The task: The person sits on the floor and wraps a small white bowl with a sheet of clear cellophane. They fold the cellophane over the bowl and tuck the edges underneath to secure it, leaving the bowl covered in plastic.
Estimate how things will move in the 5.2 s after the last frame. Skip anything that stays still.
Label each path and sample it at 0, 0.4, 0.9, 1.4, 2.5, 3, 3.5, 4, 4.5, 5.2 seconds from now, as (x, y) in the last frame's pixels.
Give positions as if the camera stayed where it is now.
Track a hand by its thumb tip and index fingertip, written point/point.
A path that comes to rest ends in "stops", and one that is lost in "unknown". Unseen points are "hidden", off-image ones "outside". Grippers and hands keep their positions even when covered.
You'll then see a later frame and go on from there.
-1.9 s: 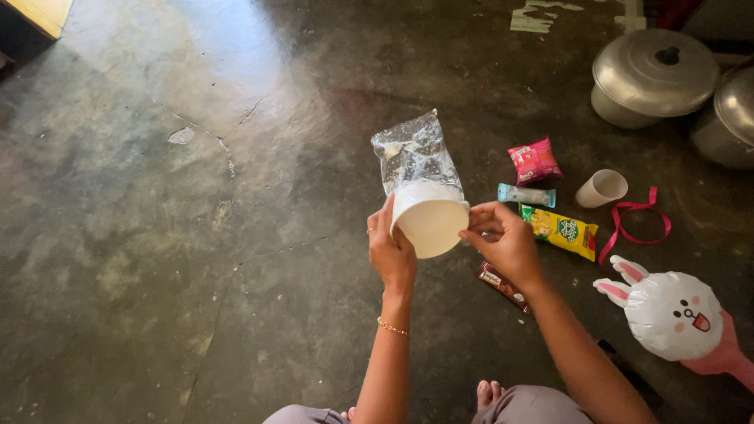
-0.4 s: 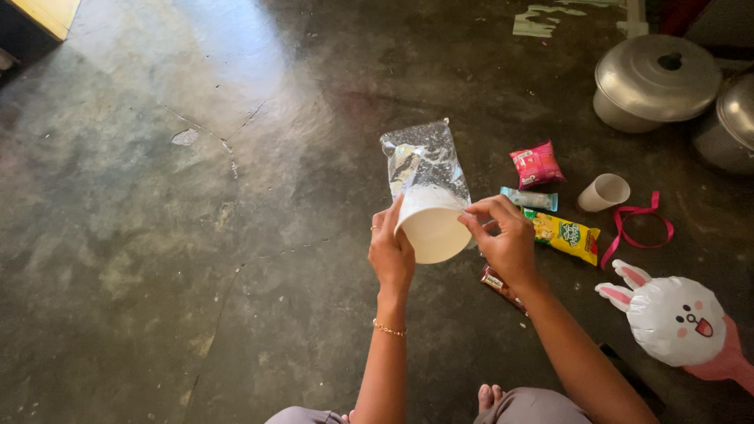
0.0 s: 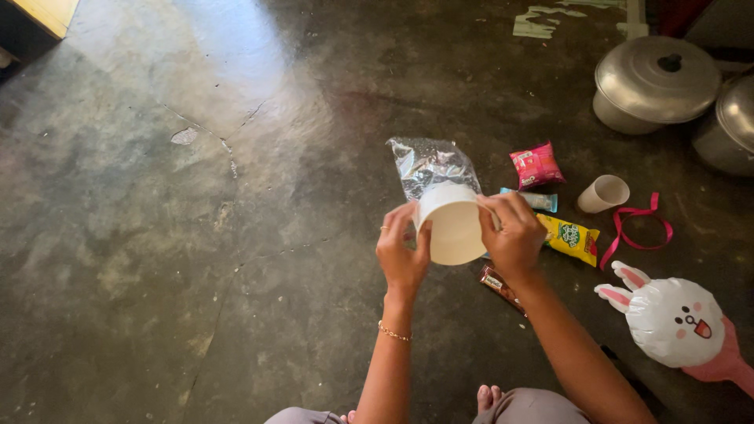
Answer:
white paper bowl: (454, 225) (456, 229) (454, 226) (464, 209) (470, 241) (469, 243) (459, 253) (457, 224) (459, 255) (453, 255)
clear dotted cellophane bag: (435, 171) (437, 171) (421, 153) (447, 133) (425, 171) (440, 156) (416, 190) (414, 123) (432, 165) (430, 168)
left hand: (425, 221)/(414, 198) (424, 224)/(422, 208) (433, 230)/(421, 215) (428, 219)/(423, 203) (456, 228)/(446, 211) (458, 231)/(452, 226) (443, 225)/(437, 223) (459, 231)/(446, 218) (446, 236)/(444, 228) (434, 237)/(442, 222)
right hand: (481, 204)/(481, 199) (482, 207)/(484, 202) (490, 215)/(488, 207) (497, 201)/(506, 196) (494, 210)/(489, 199) (488, 215)/(495, 212) (476, 226)/(472, 213) (490, 215)/(492, 210) (471, 241)/(475, 228) (470, 223)/(475, 221)

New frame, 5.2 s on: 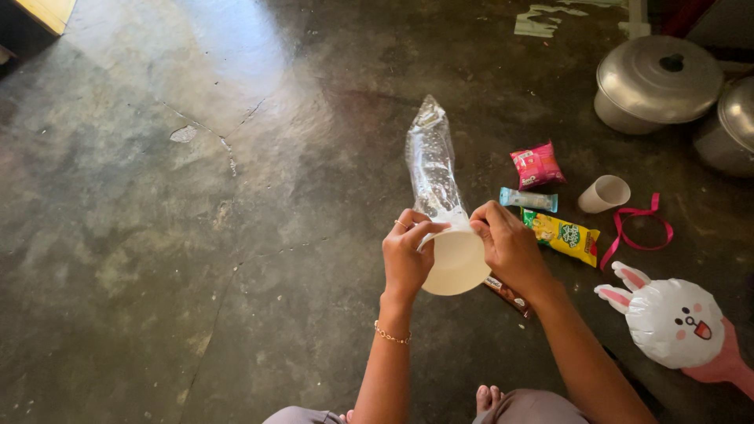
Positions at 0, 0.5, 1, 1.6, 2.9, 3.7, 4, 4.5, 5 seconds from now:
white paper bowl: (455, 256) (451, 254) (454, 257) (446, 240) (450, 228) (422, 220) (425, 217) (426, 215) (434, 216)
clear dotted cellophane bag: (432, 167) (419, 171) (412, 186) (424, 175) (469, 171) (463, 154) (448, 144) (454, 136) (468, 147)
left hand: (436, 236)/(444, 222) (427, 232)/(433, 218) (430, 232)/(435, 219) (412, 221)/(412, 213) (472, 242)/(422, 197) (447, 222)/(386, 201) (455, 226)/(388, 204) (453, 231)/(383, 197) (463, 242)/(395, 188)
right hand: (473, 223)/(478, 221) (467, 238)/(468, 224) (468, 228)/(473, 225) (478, 228)/(470, 214) (470, 223)/(474, 216) (448, 248)/(454, 227) (457, 231)/(463, 227) (458, 220)/(462, 213) (469, 214)/(472, 210)

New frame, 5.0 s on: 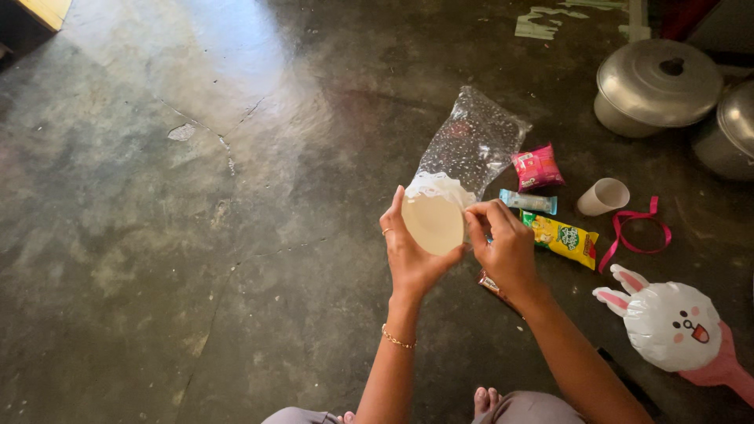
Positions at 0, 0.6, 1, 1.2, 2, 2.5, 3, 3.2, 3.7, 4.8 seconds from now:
white paper bowl: (435, 217) (429, 211) (429, 213) (427, 211) (438, 209) (454, 237) (452, 247) (451, 243) (458, 238) (461, 260)
clear dotted cellophane bag: (469, 148) (454, 151) (451, 131) (449, 129) (445, 145) (436, 182) (393, 195) (388, 181) (398, 164) (432, 194)
left hand: (463, 243)/(395, 189) (458, 232)/(387, 188) (458, 230)/(386, 191) (457, 228)/(387, 190) (430, 216)/(401, 209) (433, 222)/(423, 208) (435, 225)/(431, 220) (436, 226)/(433, 222) (459, 236)/(456, 231) (442, 232)/(439, 226)
right hand: (469, 215)/(473, 211) (464, 229)/(463, 221) (460, 228)/(462, 222) (457, 227)/(465, 224) (474, 217)/(476, 203) (481, 217)/(484, 218) (473, 226)/(476, 218) (470, 229)/(477, 222) (486, 222)/(491, 221) (482, 242)/(482, 227)

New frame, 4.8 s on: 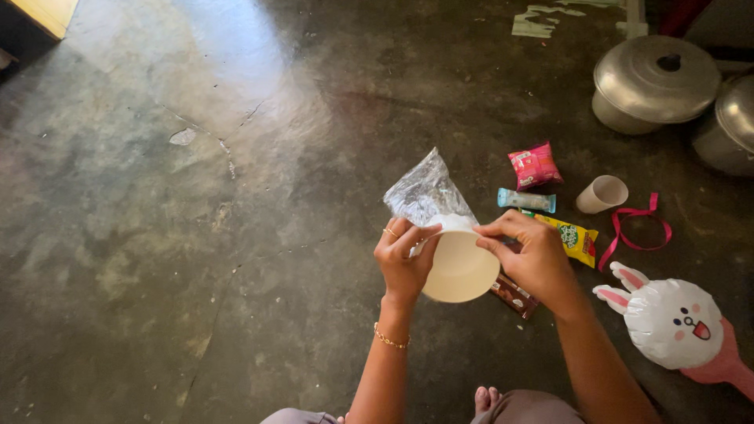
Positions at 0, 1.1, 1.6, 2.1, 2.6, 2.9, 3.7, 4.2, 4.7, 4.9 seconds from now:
white paper bowl: (458, 261) (447, 234) (455, 229) (452, 230) (459, 237) (461, 247) (469, 254) (456, 230) (459, 227) (455, 233)
clear dotted cellophane bag: (429, 196) (443, 173) (456, 157) (447, 153) (445, 166) (442, 190) (445, 198) (427, 181) (434, 177) (414, 182)
left hand: (440, 234)/(436, 228) (406, 218)/(401, 222) (416, 220)/(415, 204) (416, 225)/(414, 211) (433, 227)/(431, 219) (435, 227)/(433, 221) (447, 245)/(439, 239) (435, 231)/(410, 216) (425, 225)/(420, 224) (431, 228)/(432, 228)
right hand: (479, 243)/(479, 228) (479, 243)/(482, 211) (477, 229)/(476, 207) (477, 229)/(480, 220) (481, 231)/(489, 223) (482, 225)/(481, 214) (480, 234)/(482, 230) (490, 216)/(498, 213) (488, 222)/(492, 198) (480, 215)/(480, 192)

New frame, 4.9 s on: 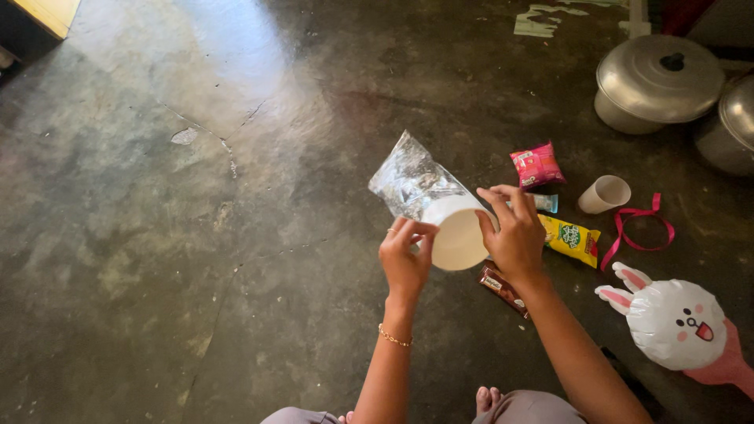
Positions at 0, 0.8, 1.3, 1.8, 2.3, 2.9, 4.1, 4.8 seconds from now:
white paper bowl: (456, 232) (466, 222) (471, 207) (459, 214) (457, 210) (439, 213) (407, 217) (417, 220)
clear dotted cellophane bag: (415, 181) (429, 122) (477, 130) (469, 145) (436, 148) (429, 131) (445, 141) (419, 139)
left hand: (432, 227)/(432, 227) (464, 242)/(463, 237) (439, 226)/(434, 221) (424, 227)/(422, 233) (428, 229)/(424, 238) (428, 234)/(422, 234) (436, 241)/(442, 232) (426, 232)/(424, 229)
right hand: (480, 214)/(481, 191) (499, 208)/(505, 210) (501, 198)/(513, 204) (487, 213)/(498, 216) (471, 224)/(486, 213) (468, 222)/(478, 231) (440, 239)/(440, 228) (449, 220)/(457, 217)

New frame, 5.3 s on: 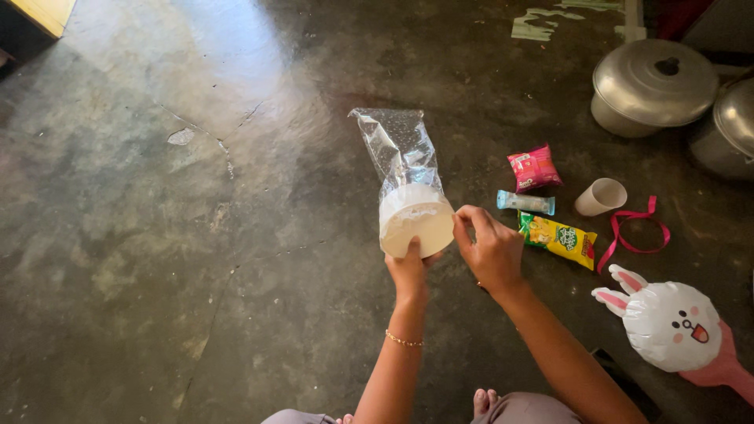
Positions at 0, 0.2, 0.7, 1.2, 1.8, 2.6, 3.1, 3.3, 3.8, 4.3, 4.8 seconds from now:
white paper bowl: (415, 221) (417, 222) (415, 209) (406, 218) (414, 206) (406, 211) (419, 212) (419, 212) (443, 214) (436, 222) (438, 224)
clear dotted cellophane bag: (401, 154) (400, 153) (433, 146) (400, 140) (397, 128) (377, 127) (397, 135) (406, 144) (405, 189) (357, 186) (367, 185)
left hand: (414, 236)/(411, 228) (410, 237)/(407, 227) (443, 231)/(443, 231) (428, 236)/(431, 234) (409, 230)/(411, 235) (382, 228)/(384, 248) (393, 229)/(392, 248) (396, 230)/(393, 249) (418, 229)/(405, 239) (401, 226)/(406, 221) (409, 228)/(385, 222)
right hand: (455, 217)/(463, 215) (458, 220)/(466, 219) (451, 228)/(460, 224) (442, 239)/(452, 238) (431, 248)/(426, 234) (426, 247)/(424, 241) (426, 245)/(425, 243) (429, 247)/(427, 246) (433, 251)/(435, 247) (419, 266)/(421, 255) (429, 241)/(418, 242)

